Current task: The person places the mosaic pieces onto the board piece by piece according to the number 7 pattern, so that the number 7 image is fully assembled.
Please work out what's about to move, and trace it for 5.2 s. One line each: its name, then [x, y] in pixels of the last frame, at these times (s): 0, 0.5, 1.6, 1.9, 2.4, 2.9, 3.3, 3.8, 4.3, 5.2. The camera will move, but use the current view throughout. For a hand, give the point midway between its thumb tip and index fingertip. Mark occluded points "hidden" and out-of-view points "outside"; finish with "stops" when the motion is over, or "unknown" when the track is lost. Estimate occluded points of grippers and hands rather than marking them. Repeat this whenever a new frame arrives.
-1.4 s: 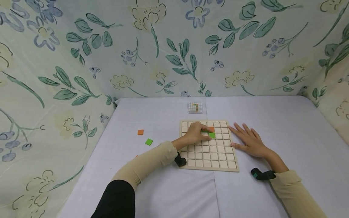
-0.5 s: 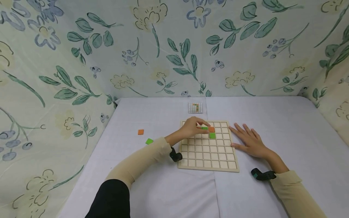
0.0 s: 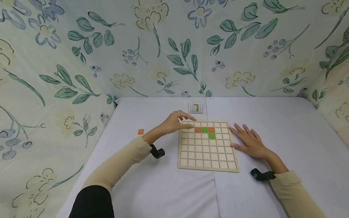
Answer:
orange square mosaic tile: [141, 131] [141, 131] [141, 131] [141, 131] [141, 131] [141, 131] [143, 128] [155, 126] [170, 131] [192, 135]
left hand: [198, 124] [174, 119] [142, 128] [142, 130] [142, 132] [141, 132] [145, 129] [156, 128] [172, 133] [195, 136]

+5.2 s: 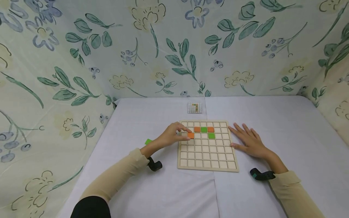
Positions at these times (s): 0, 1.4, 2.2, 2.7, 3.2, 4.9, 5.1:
orange square mosaic tile: [191, 136] [212, 141] stops
left hand: [194, 136] [216, 142] [216, 142] [216, 143] [216, 142] [160, 132] [153, 135]

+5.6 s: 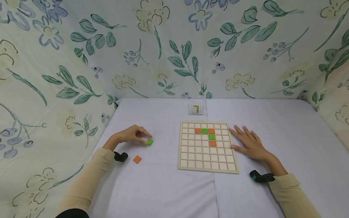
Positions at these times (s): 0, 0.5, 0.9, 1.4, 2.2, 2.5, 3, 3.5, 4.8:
green square mosaic tile: [149, 142] [150, 142] [149, 142] [151, 140] [168, 135] [175, 137] [188, 141] [204, 148] [214, 150]
left hand: [151, 142] [150, 143] [150, 143] [152, 141] [169, 136] [177, 138] [190, 142] [206, 149] [217, 151]

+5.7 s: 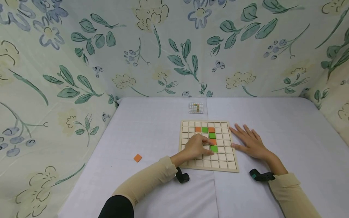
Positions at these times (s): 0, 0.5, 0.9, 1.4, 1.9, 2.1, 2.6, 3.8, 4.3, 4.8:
left hand: [217, 150] [217, 150] [214, 145] [199, 136] [180, 136] [171, 138] [155, 146] [138, 158] stops

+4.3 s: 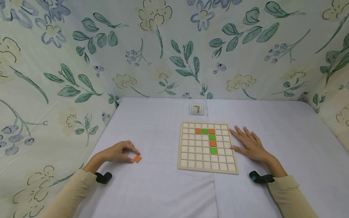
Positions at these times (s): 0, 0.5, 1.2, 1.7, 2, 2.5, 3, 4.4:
orange square mosaic tile: [137, 159] [138, 158] [148, 152] [159, 149] [169, 151] [180, 151] [194, 152] [213, 157]
left hand: [138, 159] [139, 158] [149, 153] [160, 151] [169, 152] [182, 153] [196, 153] [215, 158]

